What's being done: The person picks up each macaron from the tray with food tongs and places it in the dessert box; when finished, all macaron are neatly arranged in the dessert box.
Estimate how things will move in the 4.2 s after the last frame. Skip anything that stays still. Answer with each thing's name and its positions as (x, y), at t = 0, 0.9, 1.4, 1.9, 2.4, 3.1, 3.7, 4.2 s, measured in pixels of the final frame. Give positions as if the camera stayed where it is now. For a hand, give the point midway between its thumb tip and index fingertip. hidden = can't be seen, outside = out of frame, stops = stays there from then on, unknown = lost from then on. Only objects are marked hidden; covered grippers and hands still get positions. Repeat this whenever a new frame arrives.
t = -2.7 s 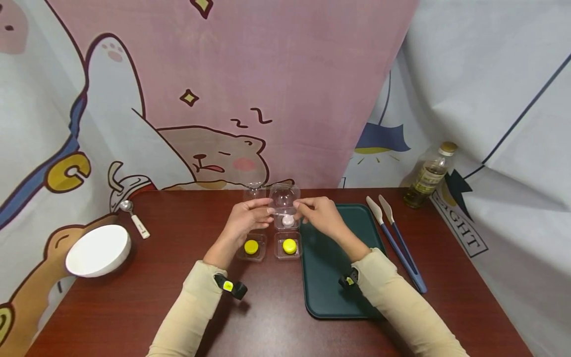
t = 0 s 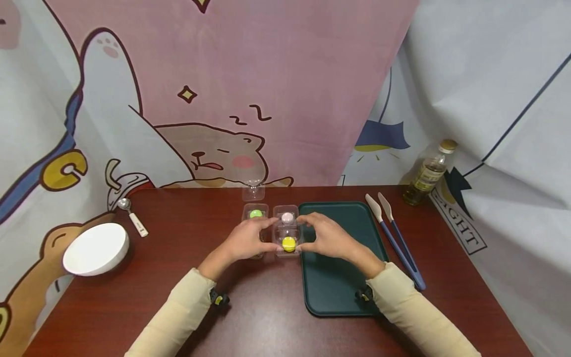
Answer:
left hand: (286, 234) (286, 242) (287, 243) (287, 243) (287, 245) (285, 241) (256, 242) (253, 244)
right hand: (303, 235) (301, 242) (301, 242) (302, 243) (302, 244) (304, 241) (287, 206) (275, 189)

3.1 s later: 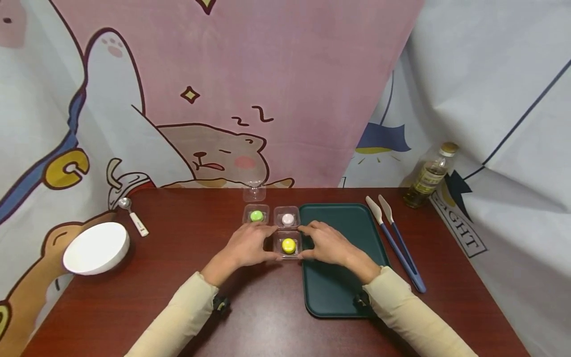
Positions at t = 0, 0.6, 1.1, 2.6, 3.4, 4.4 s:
left hand: (286, 242) (257, 242) stops
right hand: (304, 242) (288, 206) (276, 190) (272, 197) (275, 195) (279, 202)

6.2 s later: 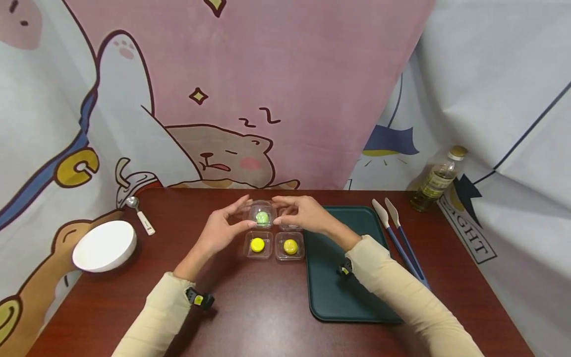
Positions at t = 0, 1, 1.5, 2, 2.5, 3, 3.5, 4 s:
clear plastic dessert box lid: (261, 213) (259, 233) (258, 239) (259, 242) stops
left hand: (259, 209) (258, 231) (257, 238) (259, 242) stops
right hand: (278, 211) (274, 231) (271, 239) (273, 243) stops

